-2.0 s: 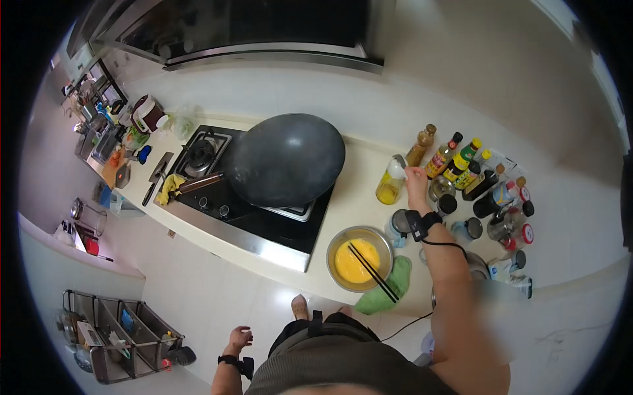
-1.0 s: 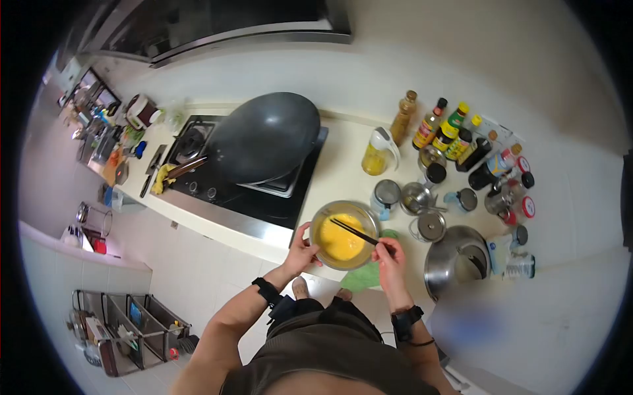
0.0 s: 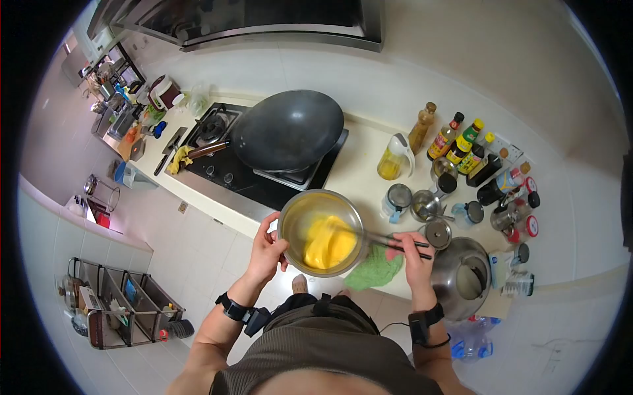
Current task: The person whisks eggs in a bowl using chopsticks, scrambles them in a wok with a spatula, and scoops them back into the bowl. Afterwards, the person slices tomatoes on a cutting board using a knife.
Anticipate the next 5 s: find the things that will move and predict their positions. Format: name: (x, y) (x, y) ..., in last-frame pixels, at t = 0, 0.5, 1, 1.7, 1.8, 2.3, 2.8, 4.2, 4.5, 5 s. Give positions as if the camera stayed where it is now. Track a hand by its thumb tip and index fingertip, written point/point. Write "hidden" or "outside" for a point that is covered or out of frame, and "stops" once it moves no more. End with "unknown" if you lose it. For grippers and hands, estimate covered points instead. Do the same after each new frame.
steel mixing bowl: (320, 233) (311, 236) (307, 239) (303, 240) (304, 240) (299, 242) (277, 214) (254, 115) (258, 101) (268, 87)
pair of black chopsticks: (384, 242) (370, 257) (373, 243) (365, 256) (369, 243) (356, 261) (339, 211) (303, 117) (307, 117) (288, 120)
left hand: (287, 243)/(282, 215) (279, 247)/(274, 218) (273, 251)/(267, 224) (270, 251)/(265, 224) (270, 251)/(264, 225) (266, 253)/(259, 227) (237, 227)/(232, 201) (238, 111)/(234, 98) (241, 100)/(239, 78) (251, 99)/(257, 71)
right hand: (407, 235)/(397, 236) (385, 248)/(375, 251) (384, 240)/(376, 244) (382, 242)/(373, 244) (387, 236)/(377, 237) (377, 242)/(369, 244) (354, 214)/(345, 216) (313, 102)/(303, 108) (319, 104)/(308, 108) (286, 113)/(282, 116)

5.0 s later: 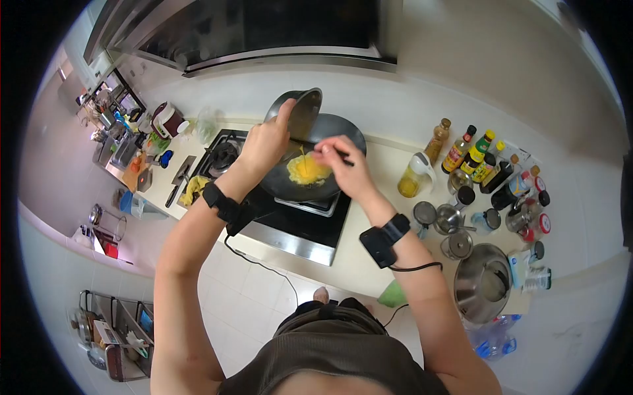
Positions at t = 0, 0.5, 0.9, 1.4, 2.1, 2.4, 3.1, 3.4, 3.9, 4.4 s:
steel mixing bowl: (296, 117) (279, 131) (289, 139) (290, 144) (306, 181) (365, 256) (359, 239) stops
pair of black chopsticks: (320, 150) (330, 182) (312, 184) (323, 185) (395, 220) (420, 267) stops
left hand: (283, 131)/(288, 101) (260, 126)/(262, 99) (275, 134)/(280, 105) (276, 136)/(282, 109) (267, 186)/(264, 166) (339, 259)/(334, 241) (242, 277)/(247, 273) (182, 323)/(186, 322) (163, 313)/(166, 313) (153, 271)/(155, 271)
right hand: (326, 146)/(321, 149) (354, 188)/(344, 186) (333, 193)/(326, 191) (338, 198)/(334, 197) (407, 240)/(408, 235) (432, 294)/(426, 286) (326, 290)/(330, 283) (197, 261)/(197, 258) (176, 196)/(175, 193) (181, 191)/(182, 184)

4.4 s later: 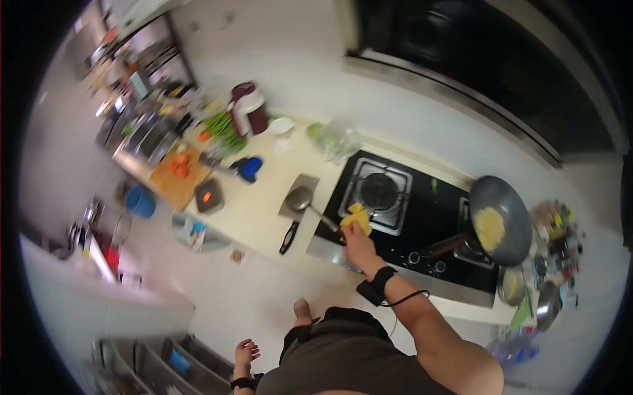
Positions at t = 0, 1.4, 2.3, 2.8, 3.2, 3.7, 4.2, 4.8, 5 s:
metal spatula with black handle: (318, 213) (507, 234) (510, 228) (522, 238) (518, 244) (524, 233) (522, 228) (516, 235) (508, 244)
left hand: (252, 342)/(250, 339) (352, 335)/(357, 319) (342, 328)/(353, 307) (344, 329)/(358, 303) (330, 335)/(351, 311) (329, 335)/(353, 306) (333, 315)/(352, 300) (333, 328)/(352, 304) (332, 327)/(352, 305)
right hand: (342, 242)/(342, 230) (523, 250)/(525, 249) (517, 240)/(518, 236) (535, 257)/(535, 251) (528, 254)/(527, 249) (538, 252)/(539, 246) (534, 243)/(531, 240) (533, 249)/(531, 246) (528, 259)/(526, 254)

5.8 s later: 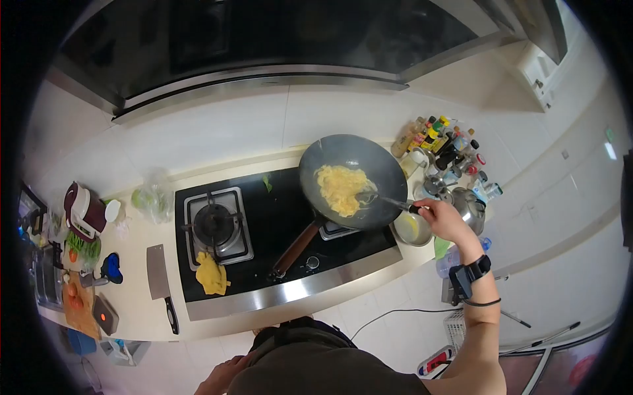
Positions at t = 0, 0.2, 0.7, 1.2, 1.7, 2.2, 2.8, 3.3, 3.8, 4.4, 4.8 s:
metal spatula with black handle: (390, 201) (377, 212) (383, 188) (427, 203) (418, 194) (400, 163) (402, 194) (396, 210) (361, 188) (408, 199) (378, 219)
left hand: (250, 375)/(253, 359) (251, 374)/(254, 356) (238, 372)/(235, 348) (286, 249)/(283, 239) (328, 260)/(321, 271) (322, 261)/(314, 271) (321, 252)/(322, 260) (281, 272)/(282, 266) (277, 283)/(277, 278) (266, 286)/(268, 283) (268, 291)/(269, 288)
right hand: (420, 210)/(416, 203) (403, 221)/(399, 215) (409, 202)/(405, 196) (448, 231)/(443, 223) (440, 202)/(440, 202) (416, 159)/(420, 162) (429, 180)/(429, 184) (423, 203)/(421, 204) (375, 206)/(376, 199) (433, 217)/(429, 215) (410, 234)/(406, 220)

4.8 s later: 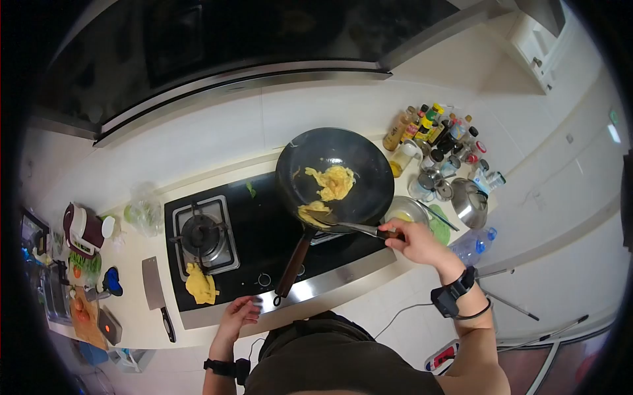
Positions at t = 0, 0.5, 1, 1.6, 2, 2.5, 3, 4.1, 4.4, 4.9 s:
metal spatula with black handle: (354, 227) (353, 203) (386, 191) (374, 224) (367, 218) (356, 195) (392, 176) (376, 191) (349, 197) (352, 178)
left hand: (249, 302)/(252, 298) (246, 307)/(249, 303) (247, 304)/(249, 301) (248, 302)/(250, 299) (245, 304)/(247, 301) (248, 308)/(249, 305) (250, 307)/(251, 304) (267, 391)/(265, 383) (274, 391)/(272, 383) (275, 391)/(273, 384)
right hand: (391, 243)/(387, 227) (378, 224)/(373, 212) (408, 209)/(405, 205) (414, 232)/(406, 220) (406, 224)/(395, 214) (384, 212)/(375, 201) (423, 189)/(415, 188) (401, 205)/(395, 197) (380, 207)/(375, 196) (374, 197)/(370, 190)

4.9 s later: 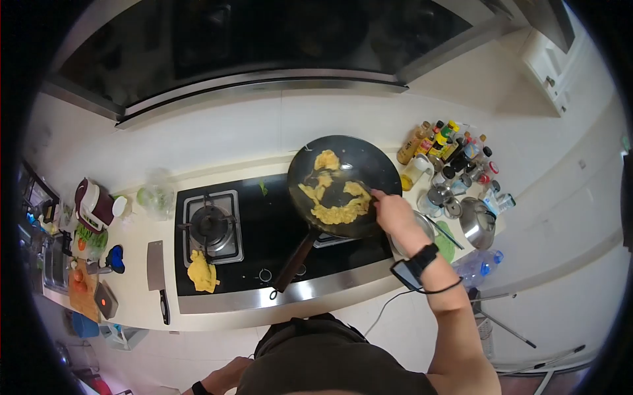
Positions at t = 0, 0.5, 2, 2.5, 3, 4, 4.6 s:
steel mixing bowl: (412, 234) (412, 234) (412, 234) (412, 234) (412, 234) (416, 234) (378, 261)
metal spatula with black handle: (360, 185) (369, 196) (373, 200) (391, 194) (397, 193) (398, 183) (358, 181)
left hand: (259, 385)/(258, 378) (260, 384)/(259, 377) (262, 383)/(262, 377) (258, 386)/(257, 379) (351, 306)/(351, 300) (404, 252)/(401, 255) (326, 266)/(325, 263)
right hand: (379, 205)/(376, 197) (390, 213)/(386, 205) (400, 211)/(395, 203) (420, 201)/(416, 195) (423, 199)/(419, 193) (422, 189)/(412, 179) (383, 197)/(379, 187)

